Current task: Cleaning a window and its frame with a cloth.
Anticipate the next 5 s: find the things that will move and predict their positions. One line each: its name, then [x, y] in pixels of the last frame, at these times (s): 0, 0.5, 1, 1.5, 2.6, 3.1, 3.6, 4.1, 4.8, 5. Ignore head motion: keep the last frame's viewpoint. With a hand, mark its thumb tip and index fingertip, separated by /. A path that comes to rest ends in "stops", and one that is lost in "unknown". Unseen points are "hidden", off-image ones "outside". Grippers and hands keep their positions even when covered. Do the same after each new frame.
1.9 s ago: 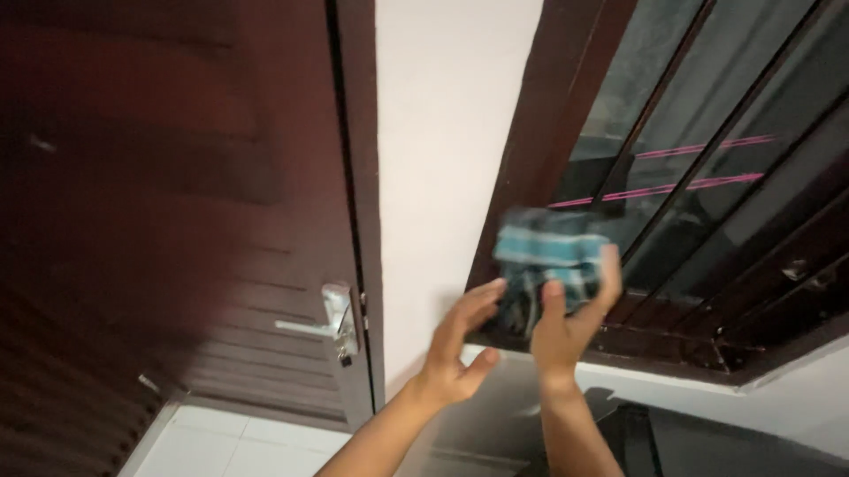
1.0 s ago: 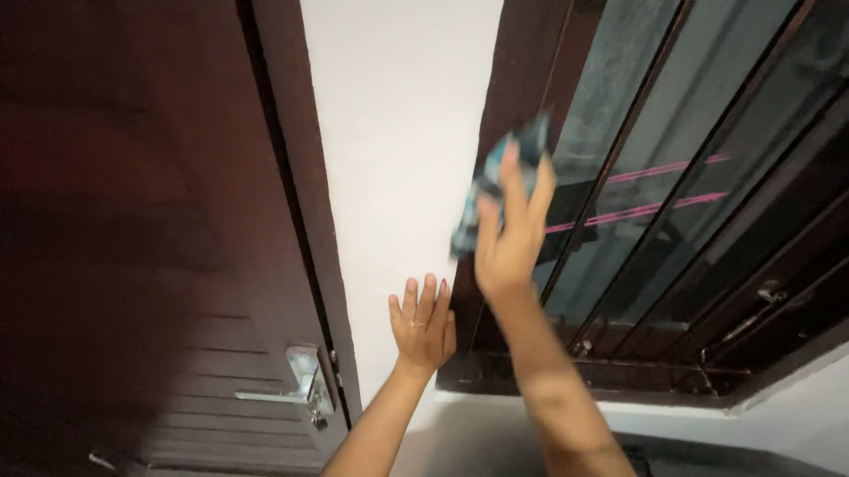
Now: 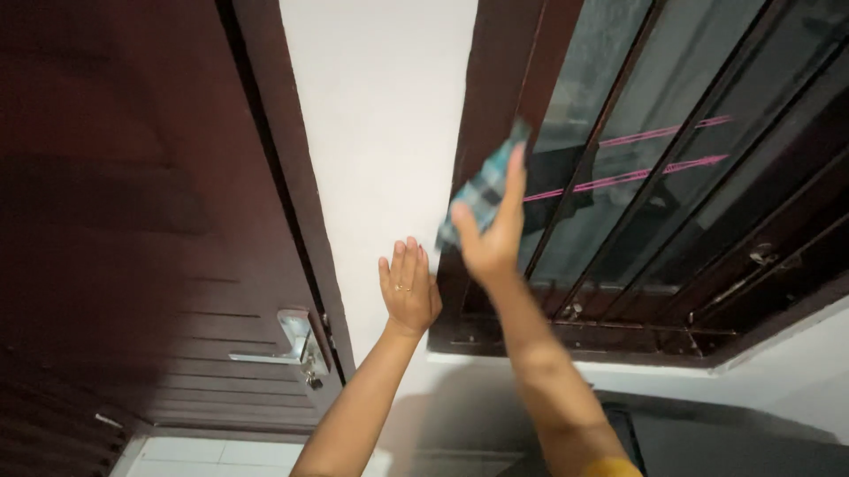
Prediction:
blue plaid cloth: [483, 191] [469, 262] [475, 285] [483, 319] [519, 245] [607, 17] [555, 136] [499, 277] [586, 257] [597, 228]
left hand: [428, 272]/[421, 246] [429, 302]/[418, 260] [458, 321]/[454, 277] [439, 290]/[455, 272] [437, 295]/[454, 277] [434, 294]/[452, 277] [440, 311]/[455, 280] [459, 328]/[466, 286] [601, 125]/[607, 95] [606, 123]/[614, 138]
right hand: [457, 203]/[519, 150] [452, 281]/[480, 254] [450, 319]/[470, 290] [466, 351]/[465, 322] [526, 236]/[532, 239] outside [587, 94]/[597, 89] [505, 268]/[512, 261] [603, 251]/[639, 231] [621, 216]/[644, 200]

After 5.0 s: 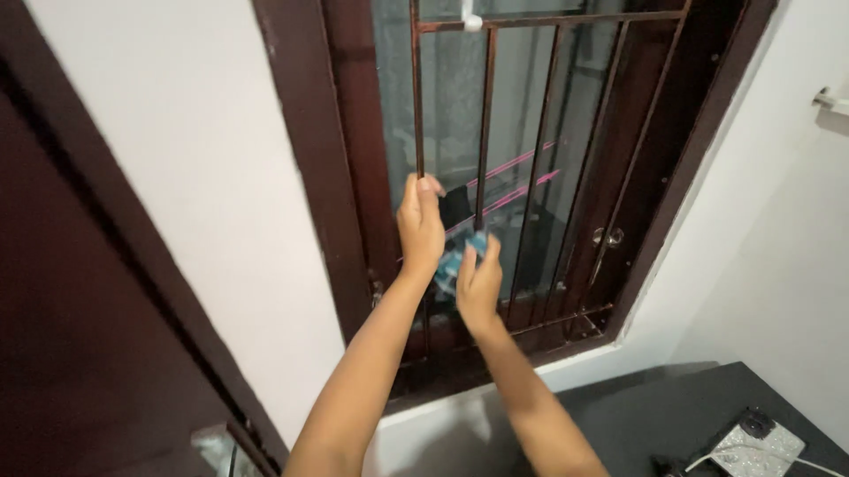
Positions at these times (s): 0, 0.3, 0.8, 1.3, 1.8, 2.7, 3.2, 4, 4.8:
blue plaid cloth: [459, 262] [458, 130] [462, 189] [466, 221] [455, 297] [527, 112] [499, 288] [503, 228] [600, 259]
right hand: [472, 247]/[485, 229] [479, 114]/[487, 104] [476, 170]/[480, 163] [481, 201]/[485, 191] [471, 287]/[477, 278] [549, 89]/[554, 87] [510, 282]/[517, 276] [517, 216]/[524, 208] [593, 278]/[633, 283]

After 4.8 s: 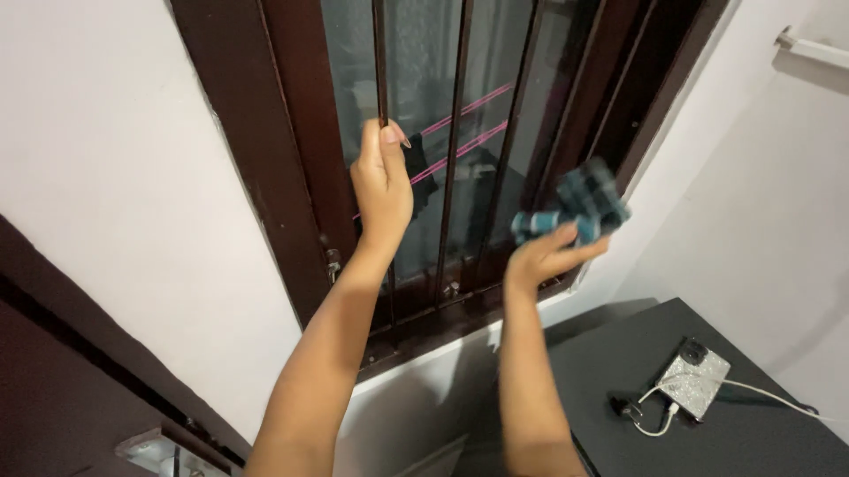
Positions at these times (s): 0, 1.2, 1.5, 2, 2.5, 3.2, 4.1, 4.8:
blue plaid cloth: [578, 208] [548, 108] [515, 241] [510, 238] [684, 179] [609, 81] [608, 55] [559, 248]
left hand: [387, 127]/[399, 140] [409, 121]/[388, 94] [593, 126]/[615, 78] [589, 63]/[593, 56] [591, 61]/[590, 56] [584, 67]/[583, 58] [586, 72]/[582, 56] [590, 70]/[592, 49]
right hand: [572, 229]/[609, 232] [582, 68]/[567, 85] [535, 173]/[559, 160] [516, 215]/[522, 221] [711, 181]/[709, 180] [598, 68]/[610, 78] [643, 9]/[643, 18] [568, 246]/[576, 226]

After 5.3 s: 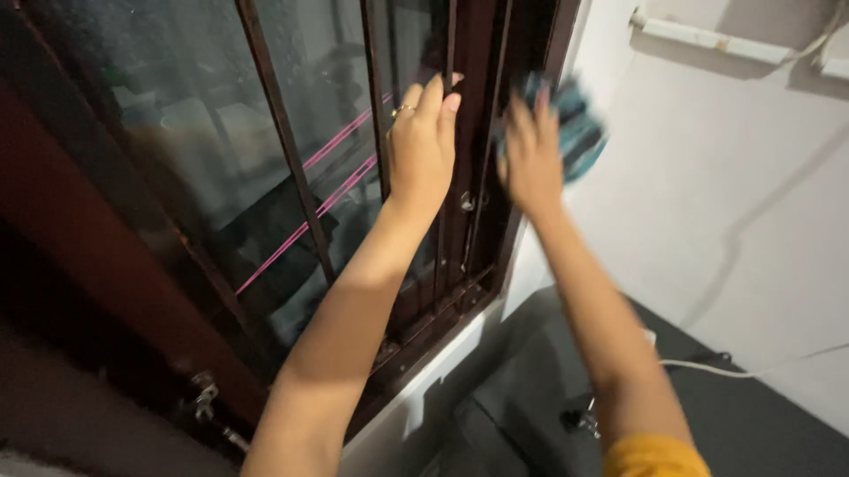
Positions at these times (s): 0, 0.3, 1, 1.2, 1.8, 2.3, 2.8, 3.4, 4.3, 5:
blue plaid cloth: [562, 129] [540, 190] [528, 233] [525, 247] [563, 134] [574, 93] [532, 215] [482, 284] [436, 322] [394, 372]
left hand: [455, 96]/[452, 71] [457, 99]/[451, 75] [459, 100]/[448, 77] [458, 96]/[451, 74] [458, 98]/[450, 74] [458, 100]/[451, 78] [458, 98]/[447, 75] [459, 90]/[451, 86] [469, 72]/[461, 79] [462, 225]/[472, 179]
right hand: [501, 150]/[506, 115] [498, 199]/[517, 164] [499, 243]/[519, 210] [494, 264]/[509, 229] [518, 143]/[520, 96] [517, 93]/[551, 44] [500, 215]/[527, 182] [485, 274]/[506, 251] [445, 300]/[455, 280] [408, 350]/[404, 335]

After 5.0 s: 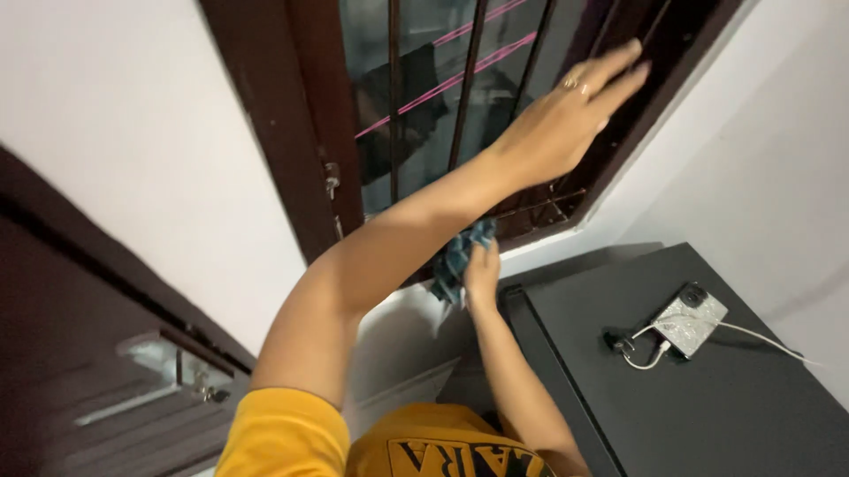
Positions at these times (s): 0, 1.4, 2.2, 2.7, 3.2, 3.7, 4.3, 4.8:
blue plaid cloth: [459, 260] [442, 281] [387, 302] [380, 329] [312, 220] [315, 230] [325, 265] [326, 241]
left hand: [595, 113]/[631, 58] [315, 353]/[327, 336] [262, 385]/[276, 374] [269, 413]/[284, 401] [270, 382]/[283, 372] [254, 338]/[266, 329] [240, 338]/[214, 334] [250, 321]/[235, 304]
right hand: [478, 245]/[477, 232] [406, 287]/[391, 263] [344, 317]/[345, 285] [363, 327]/[349, 309] [260, 268]/[270, 219] [271, 259]/[281, 216] [271, 298]/[293, 255] [261, 282]/[288, 231]

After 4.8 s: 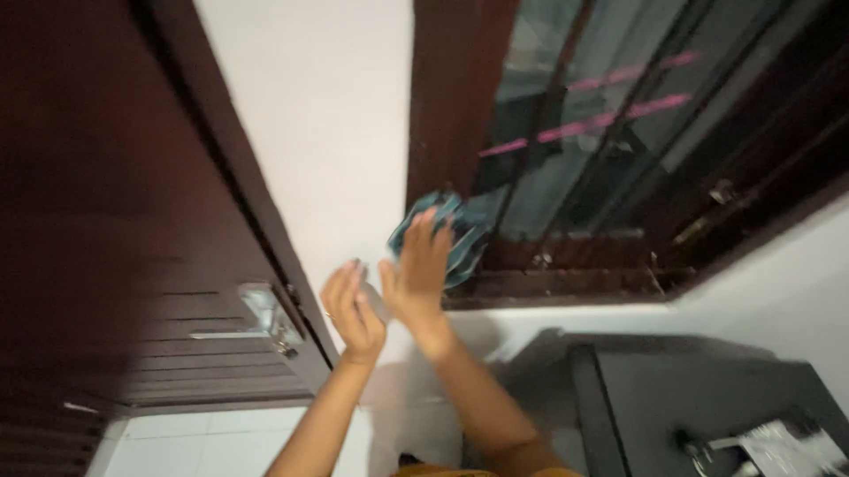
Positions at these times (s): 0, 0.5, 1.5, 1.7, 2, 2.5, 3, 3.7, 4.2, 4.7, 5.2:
blue plaid cloth: [446, 238] [444, 289] [529, 288] [537, 282] [520, 285] [520, 283] [505, 288] [482, 272] [550, 292] [550, 302] [554, 306]
left hand: [364, 290]/[358, 271] [404, 305]/[408, 290] [426, 322]/[437, 317] [466, 311]/[477, 306] [483, 309]/[499, 299] [470, 326]/[490, 296] [451, 327]/[465, 287] [435, 322]/[437, 289] [461, 311]/[467, 271] stops
right hand: [381, 259]/[416, 220] [423, 319]/[416, 297] [502, 302]/[510, 298] [511, 294]/[517, 291] [503, 292]/[514, 287] [498, 299]/[507, 299] [492, 299]/[499, 299] [451, 282]/[455, 262] [563, 300]/[548, 296] [511, 292]/[517, 287] [514, 298]/[524, 285]

